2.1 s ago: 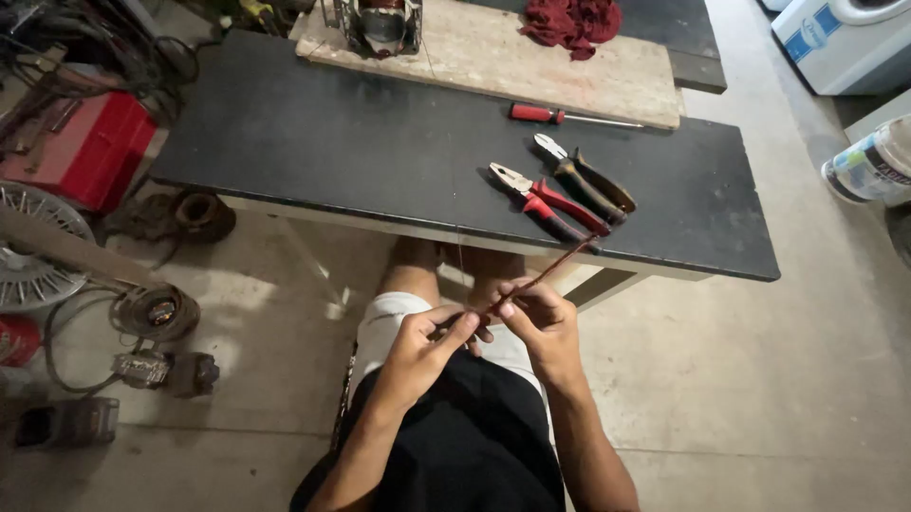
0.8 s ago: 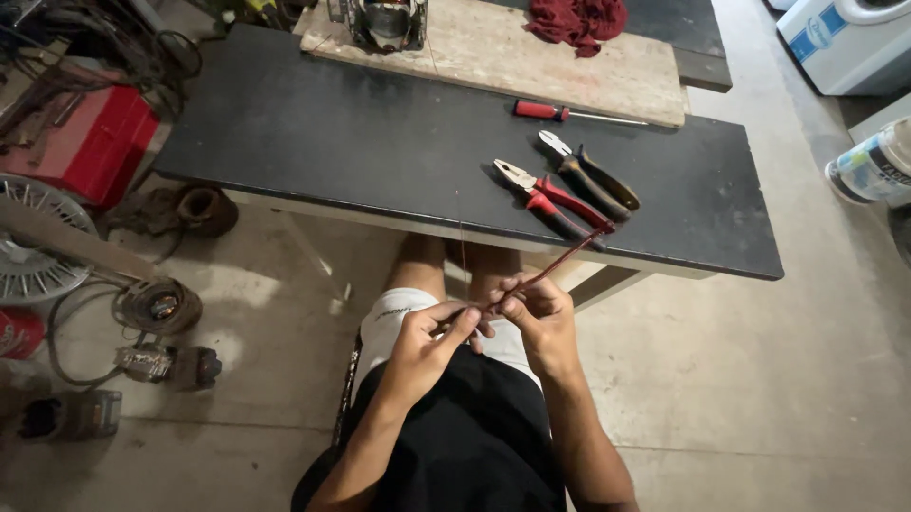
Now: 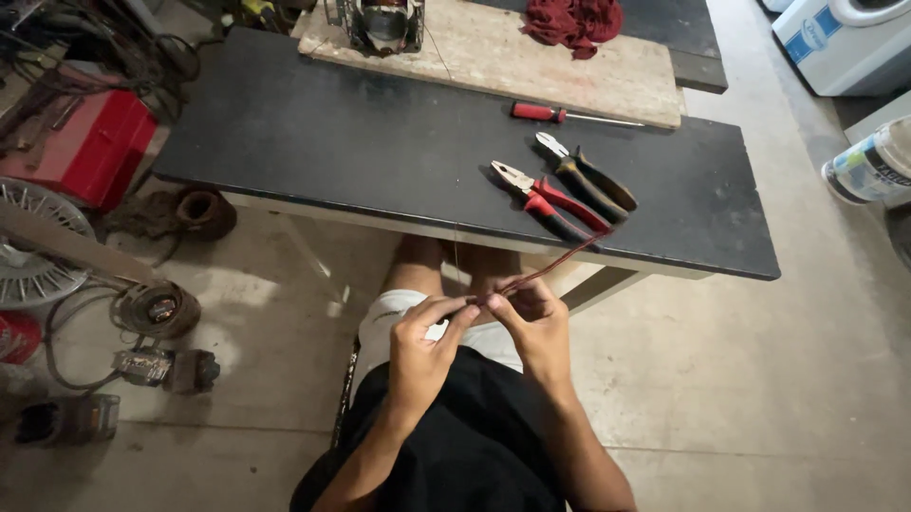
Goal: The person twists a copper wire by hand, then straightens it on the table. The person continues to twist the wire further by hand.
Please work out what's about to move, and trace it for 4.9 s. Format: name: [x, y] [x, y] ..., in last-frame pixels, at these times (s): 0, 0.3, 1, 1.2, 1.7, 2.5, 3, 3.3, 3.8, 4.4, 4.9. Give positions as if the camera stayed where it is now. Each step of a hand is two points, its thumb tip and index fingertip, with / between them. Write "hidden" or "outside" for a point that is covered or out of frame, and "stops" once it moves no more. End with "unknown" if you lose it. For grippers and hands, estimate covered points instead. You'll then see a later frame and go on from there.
twisted copper wire bundle: [530, 279] [529, 275] [514, 291] [511, 290] [502, 250] [401, 274] [390, 291] [388, 281] [419, 253] [392, 261] [395, 256]
left hand: [475, 307]/[471, 303] [471, 303]/[477, 298] [482, 320]/[487, 322] [479, 319]/[486, 317] [484, 299]/[483, 292] [443, 298]/[445, 296] [438, 302]/[448, 310] [444, 296]/[448, 300] [444, 290]/[449, 278] [443, 295]/[451, 281] [452, 303]/[456, 288]
right hand: [487, 297]/[499, 283] [482, 295]/[490, 283] [472, 317]/[476, 309] [474, 317]/[473, 311] [481, 318]/[488, 285] [493, 347]/[495, 328] [514, 349]/[499, 346] [515, 345]/[518, 389] [505, 350]/[517, 385] [508, 350]/[492, 365] [498, 355]/[488, 331]

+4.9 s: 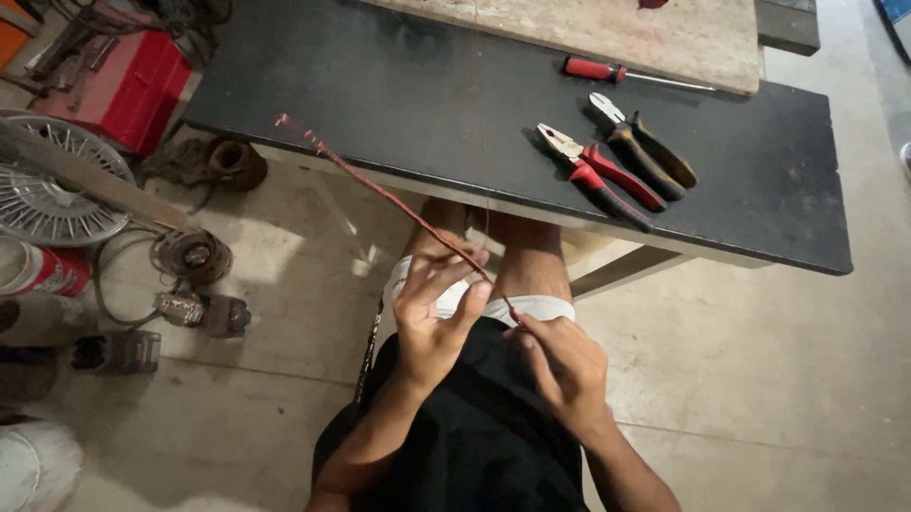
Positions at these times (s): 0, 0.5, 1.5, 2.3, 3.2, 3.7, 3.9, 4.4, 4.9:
twisted copper wire bundle: [424, 226] [481, 212] [472, 212] [433, 223] [430, 145] [445, 138] [433, 157] [424, 146] [427, 147]
left hand: [483, 282]/[487, 265] [482, 278]/[499, 283] [475, 271]/[494, 270] [470, 266]/[484, 271] [485, 177]/[490, 175] [479, 170]/[483, 172] [478, 172]/[483, 175] [471, 158]/[479, 164] [476, 157]/[481, 169]
right hand: [526, 338]/[517, 312] [489, 341]/[494, 349] [483, 341]/[481, 347] [526, 329]/[543, 373] [532, 231]/[525, 234] [519, 235]/[501, 250] [523, 245]/[521, 270] [528, 217]/[504, 221] [522, 232]/[495, 231]

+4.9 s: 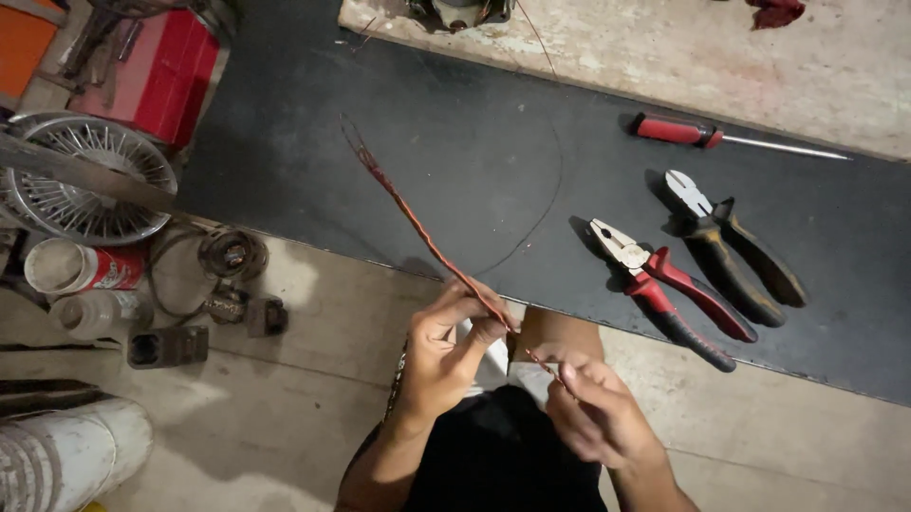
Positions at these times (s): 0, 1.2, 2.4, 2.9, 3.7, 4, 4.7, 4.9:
twisted copper wire bundle: [451, 267] [443, 271] [455, 256] [463, 251] [453, 267] [448, 267] [450, 267] [449, 284]
left hand: [508, 316]/[515, 325] [495, 311]/[503, 317] [505, 302]/[512, 313] [503, 298]/[512, 313] [512, 307]/[520, 325] [501, 300]/[509, 307] [505, 304]/[513, 312] [511, 308]/[522, 324]
right hand: [563, 372]/[530, 360] [557, 355]/[582, 417] [570, 360]/[595, 412] [568, 353]/[557, 408] [557, 356]/[589, 403] [555, 385]/[546, 360] [558, 379]/[546, 368] [562, 356]/[558, 409]

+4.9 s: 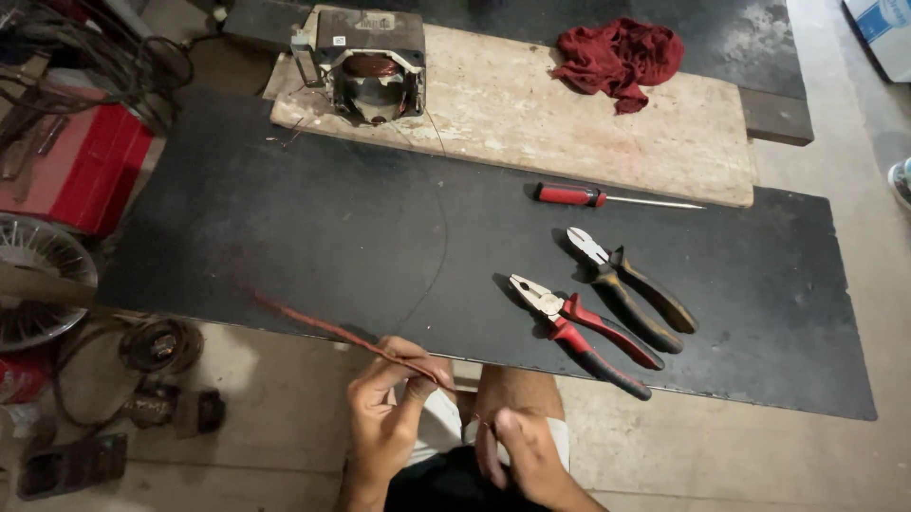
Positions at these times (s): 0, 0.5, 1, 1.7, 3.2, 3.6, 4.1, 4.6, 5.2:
twisted copper wire bundle: [382, 353] [394, 315] [374, 327] [386, 317] [386, 324] [377, 340] [380, 332] [382, 317] [378, 319]
left hand: [435, 368]/[449, 382] [426, 361]/[438, 370] [423, 359]/[433, 368] [427, 360]/[437, 367] [428, 362]/[436, 367] [426, 364]/[438, 369] [421, 359]/[435, 360] [416, 351]/[429, 354] [415, 349]/[432, 356]
right hand: [496, 409]/[500, 464] [500, 425]/[481, 432] [495, 435]/[484, 418] [503, 404]/[492, 442] [486, 403]/[491, 448] [493, 403]/[493, 454] [484, 420]/[473, 411] [474, 413]/[459, 403] [495, 399]/[474, 415]

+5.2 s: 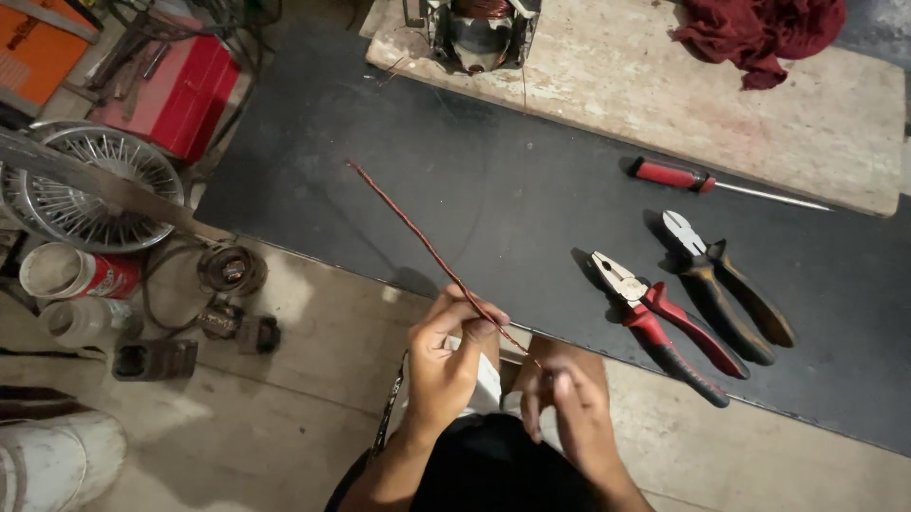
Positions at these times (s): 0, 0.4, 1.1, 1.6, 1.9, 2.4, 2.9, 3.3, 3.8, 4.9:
twisted copper wire bundle: [453, 276] [449, 277] [428, 301] [430, 295] [461, 282] [503, 265] [499, 281] [502, 285] [492, 290] [434, 306]
left hand: [490, 311]/[505, 321] [488, 317]/[506, 325] [493, 334]/[495, 325] [457, 322]/[473, 319] [478, 319]/[482, 299] [521, 353]/[532, 355] [513, 354]/[528, 358] [502, 345]/[517, 360] [503, 348]/[521, 358] [489, 354]/[503, 345]
right hand: [559, 376]/[531, 388] [543, 379]/[522, 424] [554, 387]/[526, 398] [548, 396]/[535, 391] [537, 408]/[524, 409] [506, 417]/[510, 428] [512, 426]/[508, 440] [516, 416]/[507, 456] [525, 405]/[506, 433] [550, 402]/[541, 385]

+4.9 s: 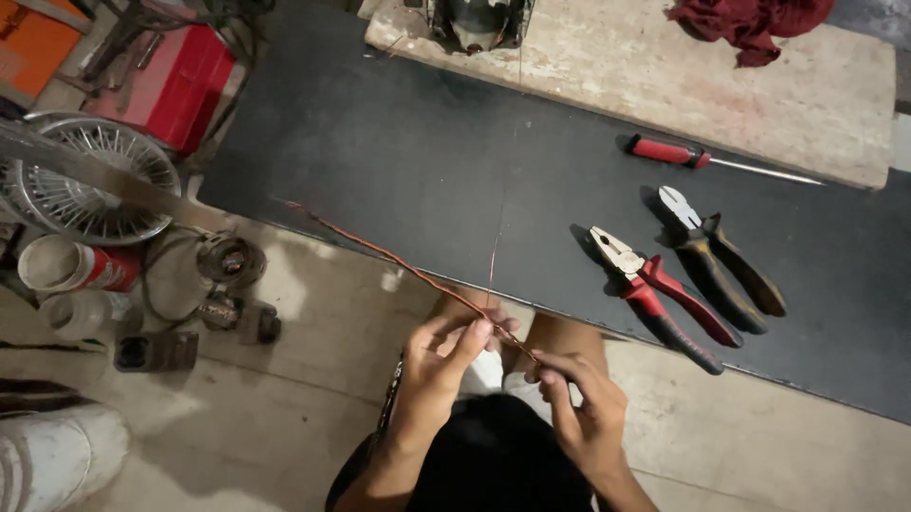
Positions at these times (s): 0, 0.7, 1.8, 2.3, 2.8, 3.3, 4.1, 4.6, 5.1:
twisted copper wire bundle: [431, 282] [426, 336] [422, 307] [435, 273] [445, 242] [450, 242] [420, 297] [420, 312] [420, 311]
left hand: [486, 326]/[499, 318] [480, 331]/[486, 322] [495, 316]/[505, 307] [494, 314]/[498, 307] [496, 319]/[475, 291] [490, 317]/[485, 313] [475, 321]/[477, 301] [457, 317]/[451, 309] [458, 314]/[452, 310]
right hand: [546, 373]/[537, 357] [529, 341]/[534, 323] [533, 334]/[525, 323] [519, 335]/[510, 341] [522, 335]/[511, 356] [503, 355]/[506, 357] [530, 341]/[515, 324] [565, 338]/[560, 313] [567, 333]/[562, 333]

